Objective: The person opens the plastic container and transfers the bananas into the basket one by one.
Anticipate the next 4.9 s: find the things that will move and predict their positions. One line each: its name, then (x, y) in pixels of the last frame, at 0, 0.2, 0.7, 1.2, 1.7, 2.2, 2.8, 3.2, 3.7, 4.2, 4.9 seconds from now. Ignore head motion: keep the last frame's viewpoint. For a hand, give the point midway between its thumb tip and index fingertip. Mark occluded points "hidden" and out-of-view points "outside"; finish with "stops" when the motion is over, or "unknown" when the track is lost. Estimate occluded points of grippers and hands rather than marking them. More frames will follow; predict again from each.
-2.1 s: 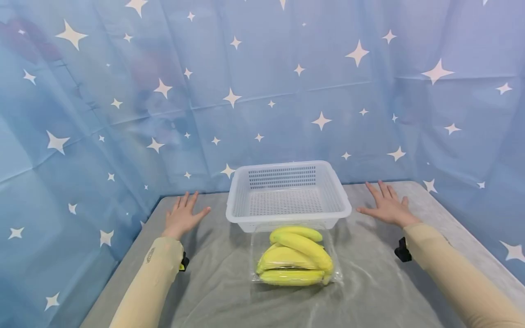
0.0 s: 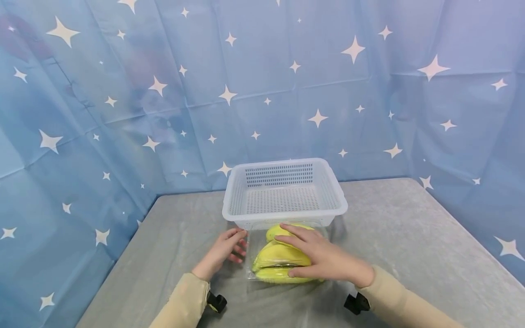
right hand: (288, 256) (285, 257) (283, 260) (283, 262) (278, 260) unknown

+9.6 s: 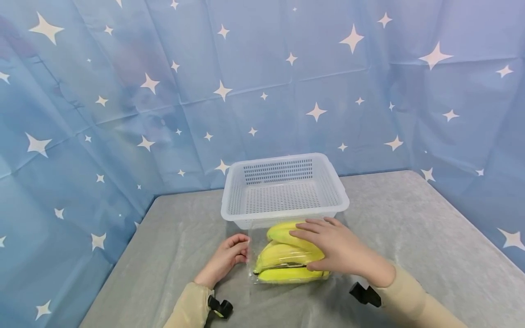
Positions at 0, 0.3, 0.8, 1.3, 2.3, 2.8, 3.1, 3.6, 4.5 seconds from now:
clear plastic clamshell container: (291, 252) (291, 252) (292, 252) (292, 253) (292, 256) (294, 259) (295, 261) (295, 262) (292, 265)
left hand: (256, 243) (256, 243) (256, 243) (256, 245) (257, 264) (257, 266) (257, 266) (259, 264) (255, 261)
right hand: (305, 251) (313, 245) (319, 240) (320, 239) (321, 236) (326, 232) (329, 229) (332, 225) (336, 221)

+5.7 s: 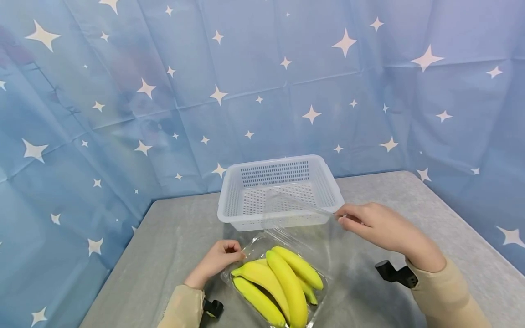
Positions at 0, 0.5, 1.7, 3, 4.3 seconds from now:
left hand: (248, 259) (247, 256) (244, 251) (228, 261) (230, 249)
right hand: (346, 222) (350, 227) (361, 238) (351, 234) (353, 247)

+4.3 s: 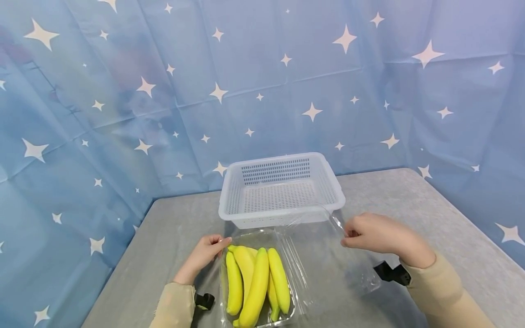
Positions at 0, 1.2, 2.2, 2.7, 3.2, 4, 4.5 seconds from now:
left hand: (231, 247) (231, 259) (234, 250) (234, 247) stops

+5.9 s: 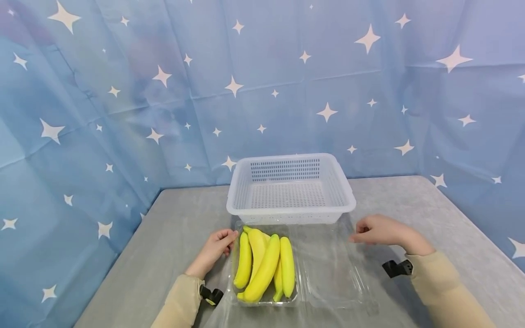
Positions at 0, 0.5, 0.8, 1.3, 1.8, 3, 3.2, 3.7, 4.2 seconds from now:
right hand: (365, 240) (353, 243) (342, 242) (325, 241) (313, 253) (274, 279) (272, 284) (269, 281) (267, 278)

